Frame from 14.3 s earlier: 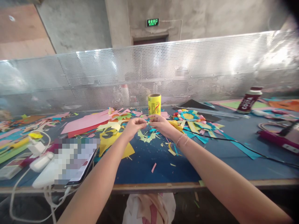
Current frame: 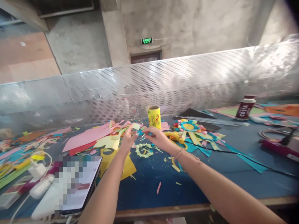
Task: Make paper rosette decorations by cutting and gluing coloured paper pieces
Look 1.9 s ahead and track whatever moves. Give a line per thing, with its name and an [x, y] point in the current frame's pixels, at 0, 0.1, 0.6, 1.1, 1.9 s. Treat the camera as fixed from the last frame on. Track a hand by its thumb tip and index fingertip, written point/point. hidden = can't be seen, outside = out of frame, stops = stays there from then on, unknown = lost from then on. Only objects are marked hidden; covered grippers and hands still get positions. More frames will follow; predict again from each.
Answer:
small pale green paper piece: [136, 126] [138, 126] [142, 127] stops
left hand: [138, 132]/[134, 124] [139, 135]/[136, 123] [142, 143]/[139, 124] [145, 140]/[140, 124] [144, 138]/[140, 124]
right hand: [145, 134]/[142, 132] [145, 137]/[141, 133] [147, 143]/[140, 144] [148, 144]/[143, 144] [149, 141]/[145, 140]

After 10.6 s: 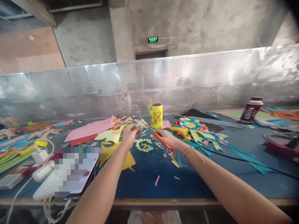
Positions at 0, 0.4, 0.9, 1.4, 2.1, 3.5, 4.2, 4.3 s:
small pale green paper piece: [141, 124] [141, 124] [142, 125] [142, 126] [145, 127] [149, 130] stops
red-handled scissors: [158, 138] [159, 137] [159, 137] [162, 133] [168, 144] hidden hidden hidden
left hand: [142, 126]/[140, 127] [141, 126]/[139, 126] [142, 126]/[141, 126] [142, 128]/[140, 126] [145, 130]/[142, 129] [150, 132]/[147, 131] stops
right hand: [151, 136]/[157, 138] [151, 135]/[160, 139] [150, 135]/[159, 139] [155, 130]/[160, 134] [158, 131]/[158, 129] [152, 132]/[148, 131] [152, 133]/[150, 132] [152, 133]/[150, 132]

